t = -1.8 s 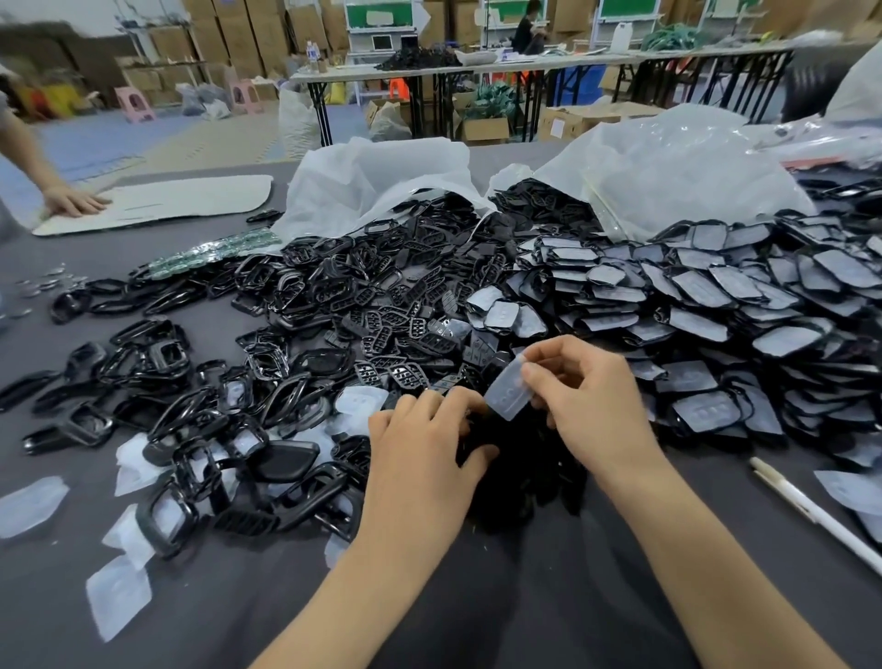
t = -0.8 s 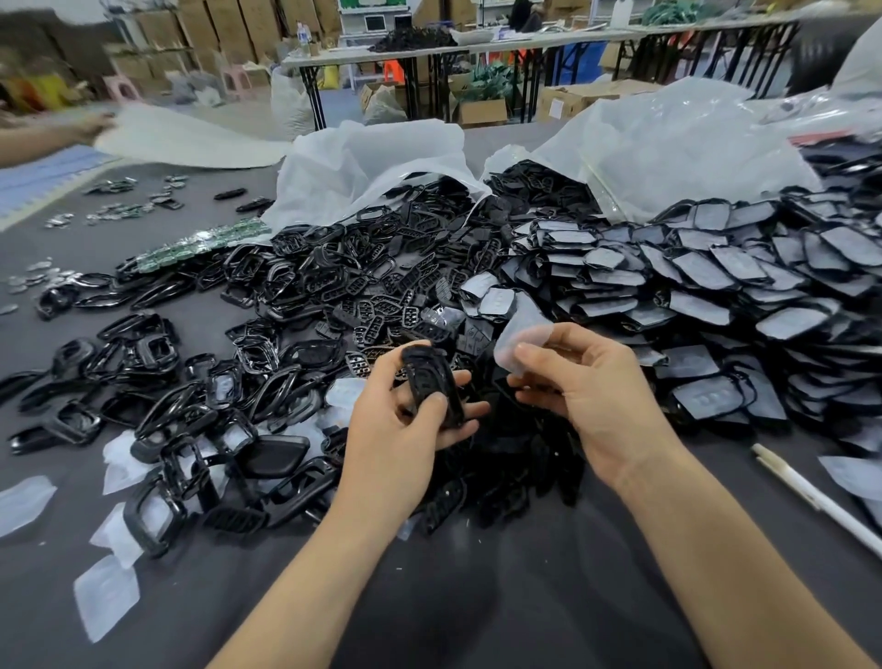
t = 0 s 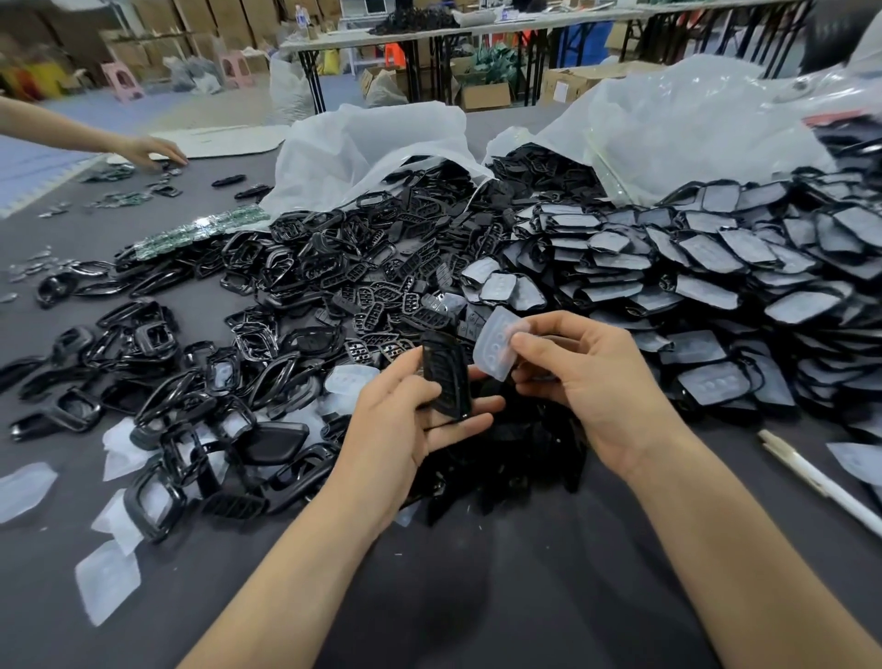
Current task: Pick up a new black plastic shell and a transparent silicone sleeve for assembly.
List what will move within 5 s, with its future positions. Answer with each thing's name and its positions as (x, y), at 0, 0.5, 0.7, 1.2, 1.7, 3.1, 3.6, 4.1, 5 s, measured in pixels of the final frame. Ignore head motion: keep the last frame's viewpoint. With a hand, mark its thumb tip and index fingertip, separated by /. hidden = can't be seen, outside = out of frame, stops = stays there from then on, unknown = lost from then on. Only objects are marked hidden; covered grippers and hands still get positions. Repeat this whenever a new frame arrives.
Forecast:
translucent silicone sleeve: (499, 343) (479, 361) (485, 361) (510, 340) (514, 336) (477, 341) (458, 374) stops
left hand: (434, 388)/(472, 362) (435, 387)/(480, 353) (433, 382)/(480, 350) (430, 389)/(465, 351) (435, 370)/(466, 350) (435, 376)/(455, 341) (438, 386)/(454, 340) stops
right hand: (508, 337)/(505, 335) (492, 348)/(486, 345) (498, 341)/(493, 345) (522, 330)/(525, 328) (525, 323)/(538, 322) (479, 359)/(480, 375) (463, 382)/(468, 396) (459, 379)/(464, 394) (456, 369)/(470, 391)

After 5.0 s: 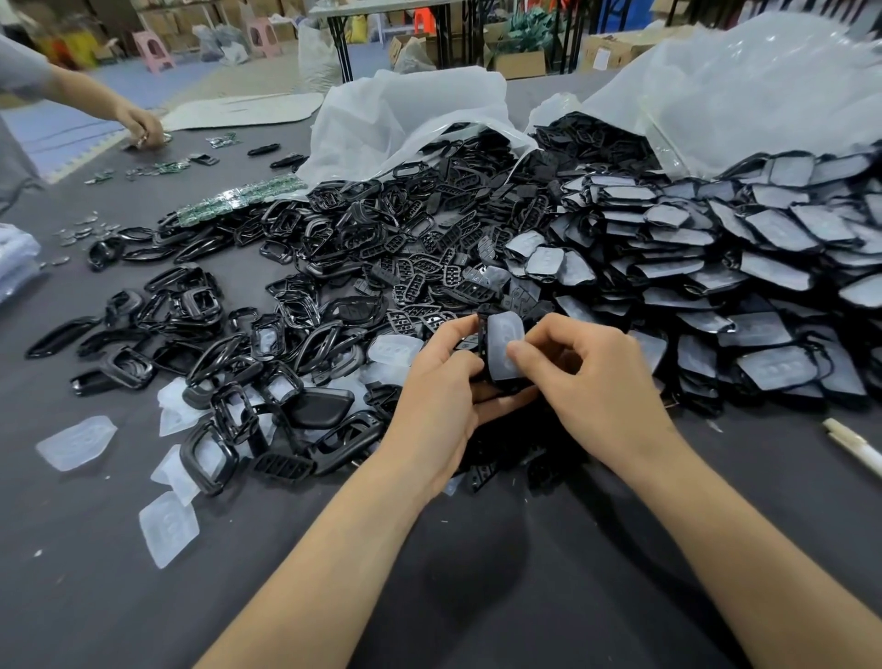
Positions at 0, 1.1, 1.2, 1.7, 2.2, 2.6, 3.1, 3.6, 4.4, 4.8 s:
translucent silicone sleeve: (506, 345) (508, 349) (508, 348) (515, 348) (515, 349) (579, 308) (580, 318) (587, 292) (546, 329) (537, 327)
black plastic key shell: (499, 352) (507, 356) (507, 355) (511, 355) (511, 354) (515, 357) (511, 351) (489, 327) (499, 347) (498, 351)
left hand: (486, 360)/(506, 318) (489, 367)/(512, 328) (491, 366)/(515, 328) (490, 367)/(514, 325) (493, 367)/(517, 325) (511, 358)/(517, 325) (526, 362)/(536, 321) (517, 340)/(530, 325) (505, 352)/(516, 332) (509, 356)/(520, 337)
right hand: (506, 343)/(519, 366) (507, 345)/(518, 368) (508, 343)/(518, 365) (515, 339)/(527, 366) (513, 341)/(528, 367) (571, 305)/(598, 309) (566, 324)/(570, 288) (588, 289)/(591, 296) (544, 339)/(540, 321) (534, 328)/(537, 337)

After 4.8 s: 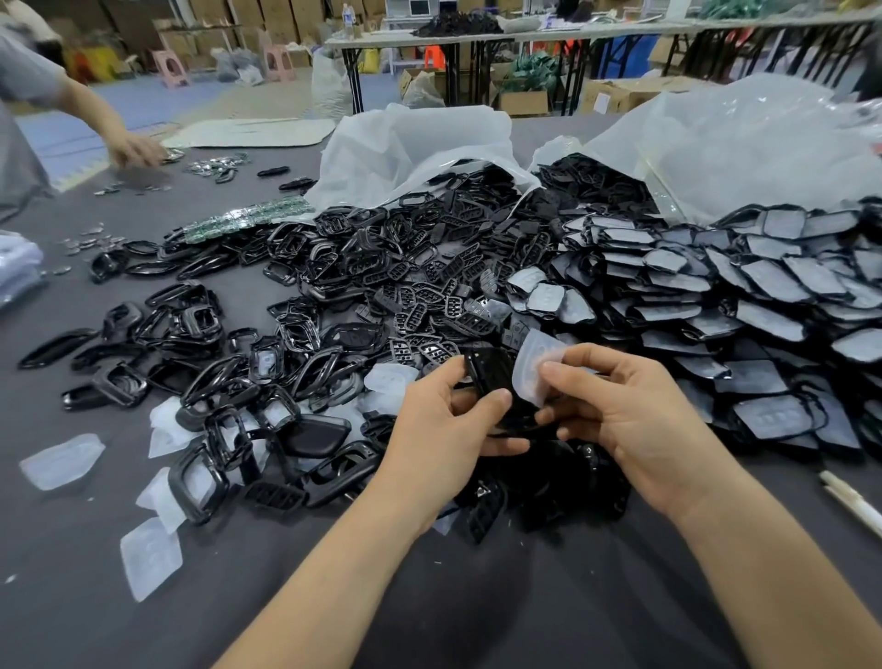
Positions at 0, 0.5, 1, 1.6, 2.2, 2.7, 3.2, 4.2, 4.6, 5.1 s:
translucent silicone sleeve: (537, 366) (528, 373) (526, 376) (533, 392) (549, 365) (558, 367) (554, 376) (529, 394) (534, 401) (528, 388)
black plastic key shell: (498, 386) (501, 392) (499, 391) (500, 391) (506, 394) (505, 393) (509, 397) (511, 416) (514, 419) (515, 426)
left hand: (509, 392)/(520, 374) (515, 390)/(526, 370) (518, 391)/(527, 368) (513, 396)/(527, 375) (511, 397)/(524, 377) (513, 397)/(525, 377) (515, 405)/(536, 381) (485, 402)/(540, 384) (488, 400)/(545, 384) (496, 396)/(544, 378)
right hand: (534, 366)/(538, 376) (537, 365)/(528, 375) (532, 370)/(532, 371) (532, 369)/(532, 370) (552, 362)/(575, 348) (539, 371)/(555, 365) (546, 356)/(551, 350) (538, 375)/(537, 375) (536, 373)/(529, 374) (543, 377)/(541, 374)

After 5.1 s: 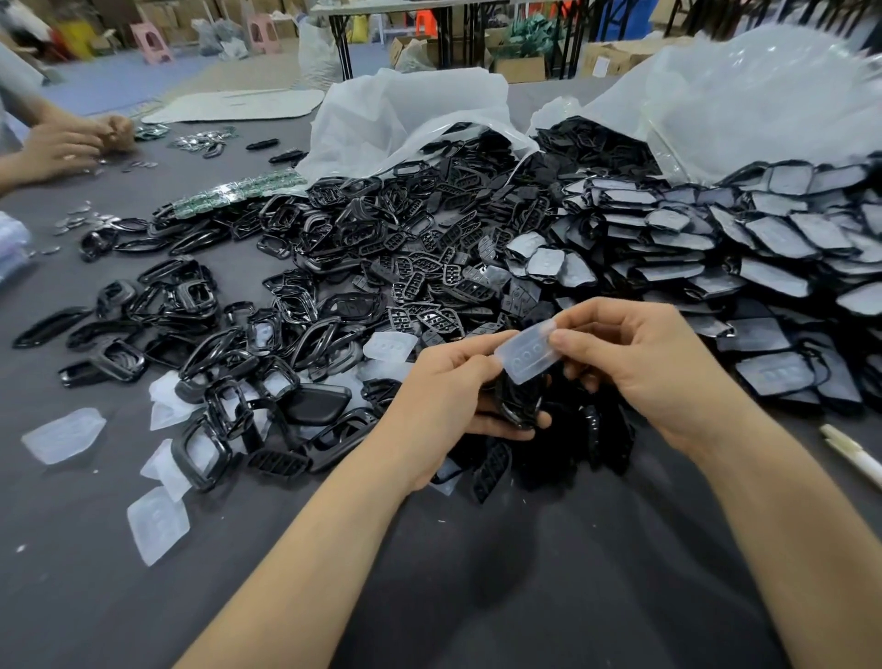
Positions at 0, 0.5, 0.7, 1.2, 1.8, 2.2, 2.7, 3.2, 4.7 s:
translucent silicone sleeve: (529, 350) (525, 364) (521, 372) (522, 374) (527, 375) (528, 374) (535, 375) (535, 374) (528, 363)
black plastic key shell: (517, 389) (514, 391) (515, 387) (516, 384) (521, 385) (524, 383) (532, 382) (533, 381) (527, 367)
left hand: (497, 360)/(545, 340) (496, 343)/(543, 347) (499, 342)/(543, 347) (502, 344)/(543, 346) (510, 381)/(547, 348) (512, 380)/(545, 337) (511, 392)/(544, 318) (512, 390)/(542, 301) (536, 382)/(540, 292)
right hand: (544, 340)/(542, 336) (539, 344)/(534, 344) (529, 351)/(527, 353) (527, 351)/(525, 353) (532, 353)/(530, 335) (531, 350)/(543, 339) (537, 347)/(537, 328) (533, 343)/(524, 329) (546, 344)/(528, 332)

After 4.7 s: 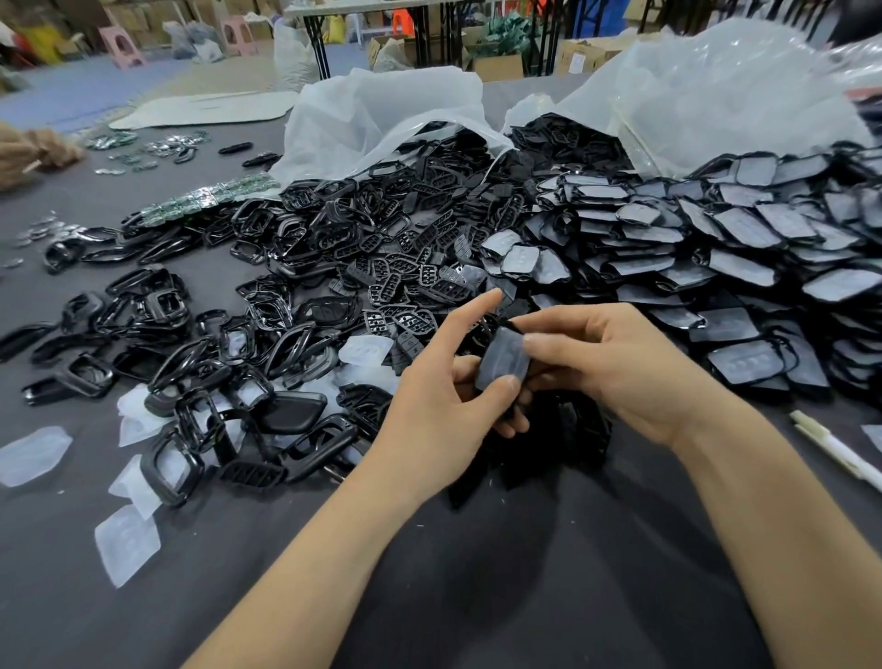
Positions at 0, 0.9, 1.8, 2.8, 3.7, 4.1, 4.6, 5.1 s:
translucent silicone sleeve: (503, 361) (510, 358) (513, 355) (520, 368) (477, 368) (477, 356) (481, 351) (477, 358)
black plastic key shell: (502, 366) (508, 364) (511, 362) (517, 372) (479, 365) (477, 355) (481, 348) (477, 355)
left hand: (511, 380)/(510, 290) (503, 368)/(525, 349) (503, 365)/(522, 341) (506, 372)/(532, 349) (454, 355)/(463, 367) (449, 345)/(487, 355) (468, 336)/(480, 342) (456, 347)/(473, 353)
right hand: (520, 341)/(502, 331) (527, 358)/(504, 352) (518, 333)/(512, 331) (511, 346)/(513, 343) (484, 342)/(516, 348) (495, 340)/(528, 345) stops

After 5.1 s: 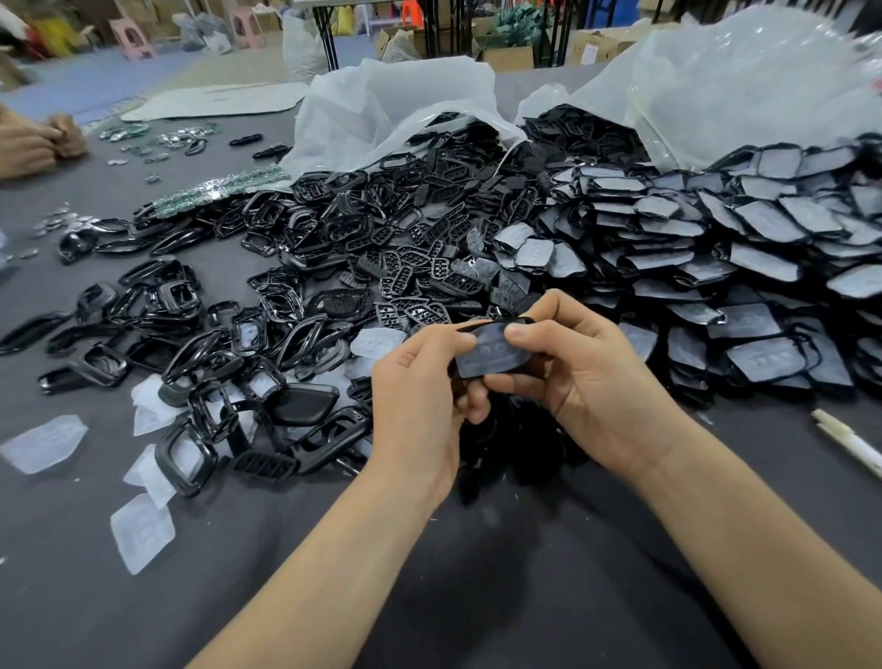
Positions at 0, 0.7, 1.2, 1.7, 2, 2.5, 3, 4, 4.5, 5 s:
translucent silicone sleeve: (492, 352) (510, 357) (515, 375) (530, 368) (525, 358) (514, 353) (513, 340) (510, 340) (512, 349) (509, 349)
black plastic key shell: (492, 349) (509, 355) (511, 372) (524, 367) (521, 358) (513, 353) (512, 341) (508, 343) (511, 350) (508, 351)
left hand: (469, 341)/(487, 347) (487, 346)/(513, 360) (499, 358)/(525, 354) (515, 354)/(531, 347) (508, 342)/(530, 349) (491, 343)/(512, 354) (489, 329)/(510, 315) (495, 331)/(504, 321) (508, 351)/(508, 339) (507, 351)/(508, 335)
right hand: (510, 335)/(539, 341) (500, 344)/(517, 334) (500, 360)/(521, 341) (521, 357)/(534, 334) (520, 342)/(516, 330) (519, 330)/(504, 330) (529, 299)/(498, 307) (523, 324)/(520, 330) (525, 333)/(530, 342) (521, 333)/(546, 330)

